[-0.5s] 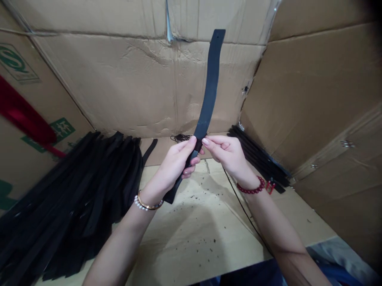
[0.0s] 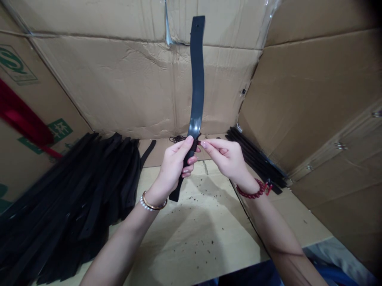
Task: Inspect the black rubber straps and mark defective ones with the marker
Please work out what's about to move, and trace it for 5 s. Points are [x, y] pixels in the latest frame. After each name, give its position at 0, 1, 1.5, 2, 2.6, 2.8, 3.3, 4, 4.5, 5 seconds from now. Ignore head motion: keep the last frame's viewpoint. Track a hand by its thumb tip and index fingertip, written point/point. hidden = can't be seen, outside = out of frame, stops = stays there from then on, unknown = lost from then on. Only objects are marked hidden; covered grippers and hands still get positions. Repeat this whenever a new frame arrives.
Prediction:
curved black strap: [193, 137] [198, 140] [195, 138] [200, 141] [197, 139] [197, 138] [191, 135] [201, 141] [193, 139] [193, 138]
thin black cord: [232, 186] [234, 185] [232, 184] [230, 184] [233, 186] [236, 187] [238, 189] [222, 191] [220, 188] [235, 190]
left hand: [195, 136]/[198, 150] [193, 137]/[198, 154] [193, 137]/[198, 158] [195, 140]/[196, 168] [195, 138]/[199, 158] [198, 139]/[199, 158] [196, 138]/[196, 157] [206, 147]/[201, 160] [198, 140]/[196, 154] [192, 136]/[194, 158]
right hand: [202, 144]/[195, 150] [201, 141]/[202, 155] [201, 149]/[203, 148] [200, 147]/[197, 147] [197, 143]/[198, 153] [202, 144]/[200, 154] [200, 144]/[201, 139] [207, 141]/[207, 150] [195, 147]/[198, 150] [197, 140]/[200, 147]

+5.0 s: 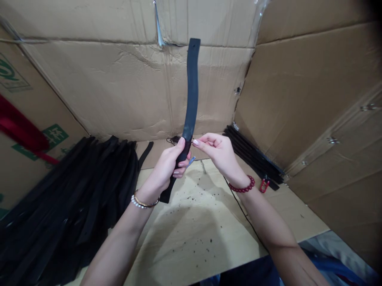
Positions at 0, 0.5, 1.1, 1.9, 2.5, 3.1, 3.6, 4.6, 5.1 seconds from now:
curved black strap: [187, 138] [191, 142] [188, 141] [189, 138] [195, 147] [194, 148] [190, 140] [191, 144] [194, 143]
thin black cord: [229, 188] [224, 183] [226, 187] [226, 189] [221, 184] [222, 184] [228, 186] [223, 183] [222, 184]
left hand: [185, 137]/[189, 158] [189, 142]/[187, 167] [185, 137]/[188, 152] [192, 142]/[192, 151] [183, 137]/[196, 166] [191, 144]/[195, 164] [190, 138]/[192, 155] [189, 140]/[194, 155] [191, 140]/[196, 159]
right hand: [190, 141]/[194, 147] [190, 148]/[186, 148] [189, 142]/[190, 156] [189, 142]/[192, 150] [192, 150]/[189, 152] [195, 150]/[191, 152] [190, 143]/[194, 154] [194, 143]/[197, 151] [193, 147]/[196, 150]

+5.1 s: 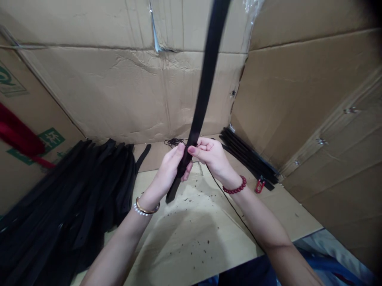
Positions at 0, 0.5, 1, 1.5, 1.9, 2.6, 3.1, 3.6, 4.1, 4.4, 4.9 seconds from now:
left hand: [187, 143]/[192, 161] [184, 142]/[190, 171] [183, 141]/[188, 156] [187, 142]/[191, 157] [180, 140]/[190, 160] [181, 140]/[190, 162] [190, 145]/[191, 159] [181, 141]/[191, 172] [194, 147]/[193, 162] [181, 142]/[191, 166] [190, 142]/[192, 163]
right hand: [188, 150]/[192, 152] [187, 152]/[184, 155] [187, 144]/[192, 153] [186, 147]/[192, 153] [187, 147]/[188, 154] [187, 149]/[190, 155] [186, 147]/[195, 154] [188, 156]/[182, 151] [186, 148]/[189, 152] [190, 151]/[189, 154] [186, 149]/[198, 150]

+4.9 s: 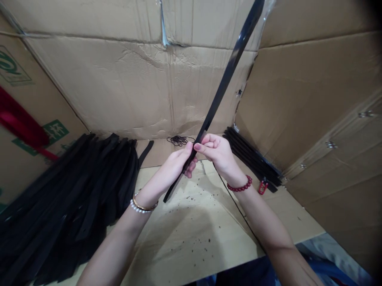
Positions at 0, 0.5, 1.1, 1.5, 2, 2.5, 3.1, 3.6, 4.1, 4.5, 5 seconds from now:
curved black strap: [196, 145] [190, 146] [191, 147] [198, 154] [197, 144] [201, 148] [196, 149] [195, 147] [194, 146] [198, 151] [196, 149]
thin black cord: [223, 184] [216, 186] [217, 186] [216, 186] [221, 182] [224, 183] [218, 184] [217, 184] [220, 182] [217, 183] [213, 183]
left hand: [196, 140]/[197, 161] [185, 137]/[193, 165] [185, 138]/[196, 167] [182, 140]/[199, 184] [196, 143]/[198, 160] [200, 147]/[200, 160] [193, 142]/[201, 160] [197, 145]/[201, 160] [205, 154]/[201, 155] [205, 155]/[203, 165] [194, 144]/[200, 167]
right hand: [193, 147]/[203, 148] [196, 142]/[199, 150] [197, 144]/[202, 154] [202, 155]/[185, 152] [200, 142]/[202, 145] [203, 148]/[197, 146] [203, 144]/[195, 147] [199, 145]/[194, 149] [196, 143]/[203, 149] [202, 147]/[193, 151] [202, 145]/[192, 146]

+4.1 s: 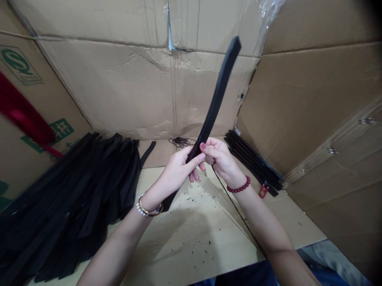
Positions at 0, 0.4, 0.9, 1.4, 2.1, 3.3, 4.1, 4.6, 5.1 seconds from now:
left hand: [208, 156]/[204, 157] [208, 157]/[205, 167] [198, 146]/[203, 169] [205, 150]/[203, 167] [205, 153]/[202, 170] [206, 151]/[204, 165] [199, 148]/[201, 170] [197, 143]/[201, 162] [210, 158]/[201, 159]
right hand: [200, 145]/[205, 151] [205, 148]/[196, 153] [205, 147]/[195, 148] [203, 146]/[205, 152] [205, 149]/[199, 152] [206, 144]/[206, 152] [203, 148]/[196, 152] [202, 145]/[203, 151] [201, 147]/[204, 151]

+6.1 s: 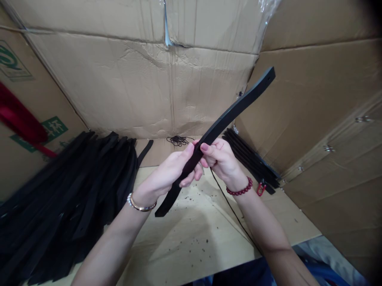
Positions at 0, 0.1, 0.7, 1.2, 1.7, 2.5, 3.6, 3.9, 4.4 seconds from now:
left hand: [195, 142]/[204, 165] [201, 147]/[202, 158] [196, 141]/[201, 164] [199, 146]/[203, 161] [196, 142]/[198, 155] [202, 147]/[203, 161] [194, 140]/[204, 163] [202, 146]/[202, 161] [195, 143]/[207, 168]
right hand: [200, 144]/[194, 146] [198, 142]/[196, 146] [203, 144]/[195, 145] [204, 143]/[200, 149] [200, 140]/[205, 149] [200, 142]/[202, 151] [203, 147]/[194, 147] [201, 143]/[203, 149] [204, 144]/[203, 153]

